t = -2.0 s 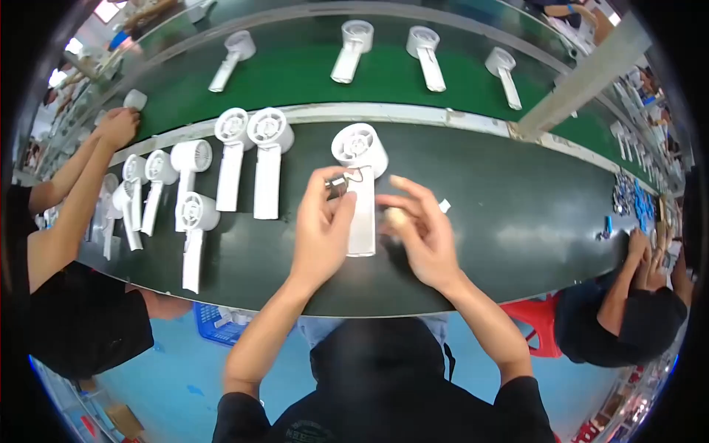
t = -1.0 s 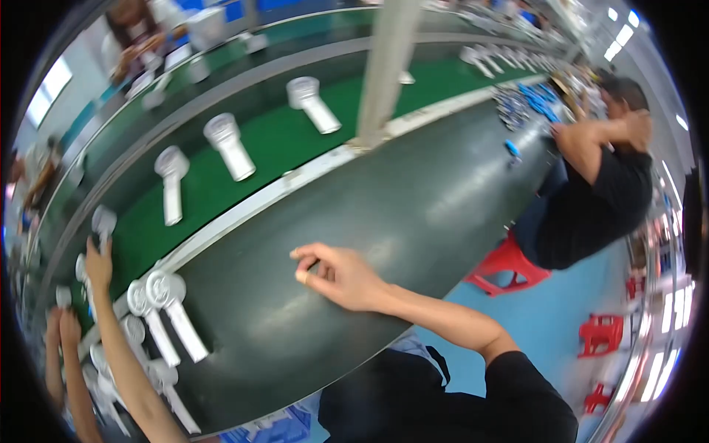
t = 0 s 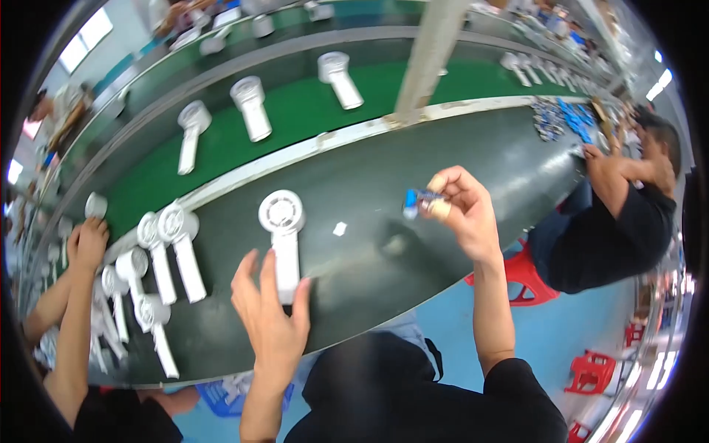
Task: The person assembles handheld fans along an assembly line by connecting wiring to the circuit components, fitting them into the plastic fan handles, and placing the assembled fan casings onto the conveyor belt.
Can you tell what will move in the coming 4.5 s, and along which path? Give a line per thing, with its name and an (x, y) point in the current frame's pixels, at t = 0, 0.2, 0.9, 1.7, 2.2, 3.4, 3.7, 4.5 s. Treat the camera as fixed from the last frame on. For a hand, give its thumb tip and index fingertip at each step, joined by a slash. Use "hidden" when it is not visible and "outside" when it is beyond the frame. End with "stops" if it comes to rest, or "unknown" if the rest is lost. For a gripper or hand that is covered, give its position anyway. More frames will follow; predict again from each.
white handheld fan casing: (284, 238) (283, 235) (283, 235) (291, 237) (291, 239) (293, 242) (151, 197) (93, 223)
blue battery with circuit board: (419, 202) (322, 279) (256, 267) (277, 270) (278, 269) (276, 266) (130, 220) (102, 234)
left hand: (300, 285)/(272, 251) (316, 305)/(295, 263) (272, 257)/(271, 254) (277, 262)/(273, 244) (279, 266)/(271, 242) (294, 265)/(276, 238) (146, 217)/(136, 196) (150, 139)/(141, 153)
right hand: (425, 208)/(430, 188) (338, 281)/(334, 250) (295, 260)/(288, 249) (288, 249)/(289, 244) (289, 250)/(288, 244) (325, 208)/(325, 188) (327, 220)/(324, 203) (279, 117)/(303, 96)

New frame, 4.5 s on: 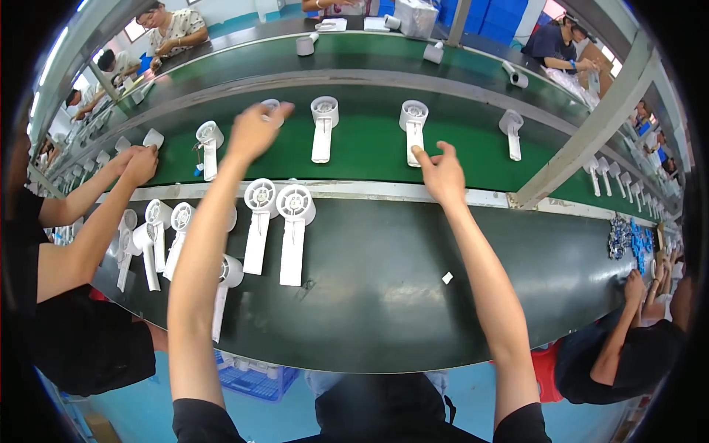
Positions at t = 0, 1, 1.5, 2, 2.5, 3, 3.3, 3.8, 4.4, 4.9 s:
white handheld fan casing: (271, 112) (255, 127) (348, 103) (490, 254) (407, 231) (392, 240) (385, 244) (398, 243) stops
white handheld fan casing: (323, 127) (230, 387) (263, 352) hidden hidden hidden hidden hidden hidden hidden
white handheld fan casing: (413, 131) (256, 395) (279, 355) hidden hidden hidden hidden hidden hidden hidden
blue battery with circuit board: hidden (605, 281) (605, 281) (605, 281) (605, 281) (605, 281) (610, 286) (529, 278) hidden hidden
left hand: (288, 109)/(269, 117) (255, 407)/(251, 396) (280, 364)/(275, 361) (278, 357)/(269, 352) (287, 389)/(293, 376) (406, 228)/(390, 194) (396, 227)/(385, 192) (423, 272)/(431, 258) (391, 275)/(390, 271) (388, 265)/(389, 259)
right hand: (420, 152)/(443, 142) (246, 133)/(257, 139) (365, 113)/(359, 117) (492, 279)/(484, 268) (402, 258)/(401, 252) (455, 290)/(460, 273) (595, 281)/(604, 264) (536, 280)/(542, 267) (433, 263)/(428, 256) (405, 256)/(398, 249)

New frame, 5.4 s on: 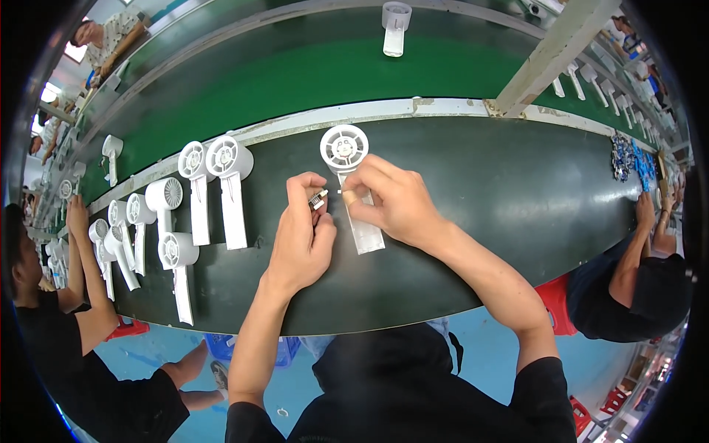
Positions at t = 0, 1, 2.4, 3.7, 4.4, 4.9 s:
white handheld fan casing: (351, 177) (351, 179) (347, 184) (152, 121) stops
white handheld fan casing: (394, 28) (394, 28) (394, 28) (394, 28) (343, 128) (357, 187)
blue battery with circuit board: (318, 200) (335, 215) (335, 226) (150, 137) stops
blue battery with circuit board: hidden (594, 206) (594, 206) (594, 206) (591, 201) (482, 219)
left hand: (331, 206)/(323, 184) (337, 204)/(338, 175) (336, 206)/(344, 181) (206, 58)/(199, 58) (327, 182)/(311, 139) (391, 258)/(381, 219)
right hand: (349, 197)/(354, 189) (349, 193)/(355, 186) (353, 197)/(353, 189) (377, 171)/(376, 154) (592, 208)/(595, 186) (478, 217)/(480, 200)

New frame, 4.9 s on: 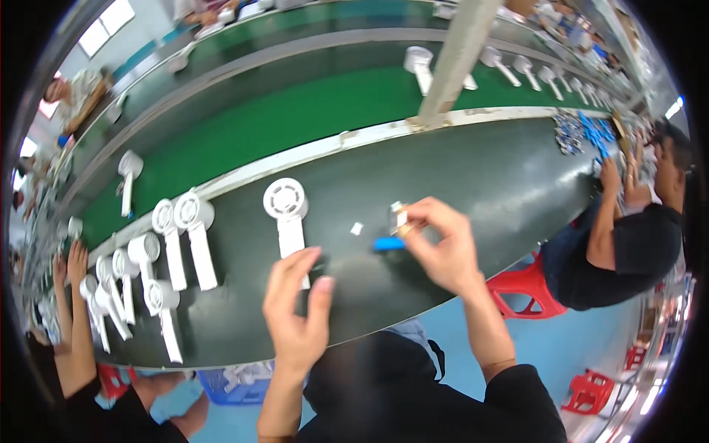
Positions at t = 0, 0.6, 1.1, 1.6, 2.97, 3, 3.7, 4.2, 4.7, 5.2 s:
white handheld fan casing: (288, 225) (288, 225) (287, 225) (287, 228) (284, 230) (284, 230) (271, 229) (136, 167) (127, 179) (127, 179)
white handheld fan casing: (420, 69) (420, 69) (420, 69) (420, 69) (420, 69) (420, 69) (420, 69) (420, 69) (420, 69) (348, 88)
blue battery with circuit board: (393, 230) (223, 281) (250, 272) (260, 249) (275, 254) (275, 254) (250, 237) (124, 176) (117, 203) (117, 203)
left hand: (324, 283)/(307, 251) (290, 260)/(285, 248) (267, 234)/(272, 237) (272, 250)/(263, 226) (279, 261)/(277, 237) (279, 262)/(278, 238) (275, 242)/(268, 220) (136, 173)/(131, 162) (195, 109)/(179, 101) (322, 105)/(318, 121)
right hand: (400, 229)/(397, 213) (312, 234)/(306, 225) (284, 244)/(284, 233) (286, 237)/(288, 231) (293, 242)/(289, 236) (293, 242)/(289, 236) (328, 197)/(328, 179) (326, 206)/(326, 191) (320, 205)/(322, 190) (347, 197)/(350, 195)

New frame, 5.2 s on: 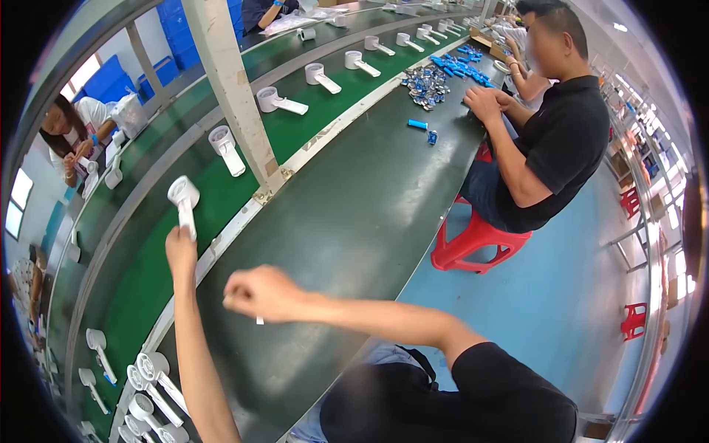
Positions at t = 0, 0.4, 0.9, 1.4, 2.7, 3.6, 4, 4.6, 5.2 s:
white handheld fan casing: (185, 205) (179, 348) (185, 366) (185, 366) (179, 369) (174, 373) (174, 373) (103, 332) (98, 344)
white handheld fan casing: (226, 150) (226, 150) (226, 150) (226, 150) (226, 150) (226, 150) (226, 150) (171, 200) (194, 335)
blue battery with circuit board: (423, 130) (410, 125) (241, 330) (203, 384) (207, 384) (205, 386) (203, 385) (104, 359) hidden
left hand: (183, 225)/(189, 238) (200, 377)/(207, 384) (240, 394)/(209, 385) (209, 373)/(204, 371) (206, 371)/(192, 358) (211, 372)/(197, 356) (212, 372)/(202, 358) (104, 336)/(95, 329) (93, 349)/(80, 345)
right hand: (232, 302)/(237, 296) (420, 132)/(424, 125) (258, 328)/(243, 312) (221, 338)/(217, 332) (207, 360)/(206, 355) (211, 358)/(203, 355) (215, 358)/(206, 356) (180, 208)/(192, 214) (227, 361)/(231, 355)

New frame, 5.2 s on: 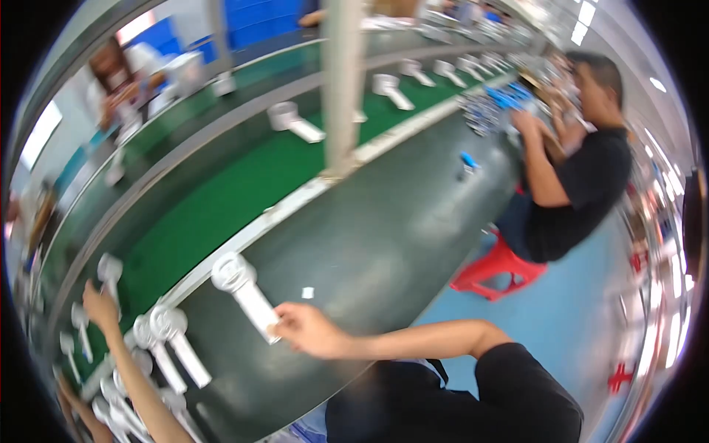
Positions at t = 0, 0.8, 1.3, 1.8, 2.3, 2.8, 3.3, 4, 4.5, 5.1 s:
white handheld fan casing: (110, 282) (112, 317) stops
white handheld fan casing: (245, 293) (263, 309) (256, 308) stops
blue battery with circuit board: (468, 165) (442, 170) (357, 245) (298, 291) (244, 332) (253, 332) (258, 326) (262, 328) (265, 331) (260, 335)
left hand: (101, 285)/(88, 278) (256, 293)/(227, 263) (312, 309)/(303, 284) (250, 340)/(252, 331) (254, 321)/(255, 321) (251, 331)/(242, 313) (258, 332)/(246, 315) (262, 333)/(253, 313) (261, 336)/(256, 316) (266, 331)/(242, 306)
right hand: (267, 327)/(269, 323) (450, 175)/(447, 167) (362, 245)/(367, 245) (294, 296)/(289, 293) (267, 318)/(260, 312) (262, 319)/(259, 312) (264, 315)/(263, 308) (268, 316)/(264, 309) (270, 320)/(266, 316) (275, 309)/(269, 284)

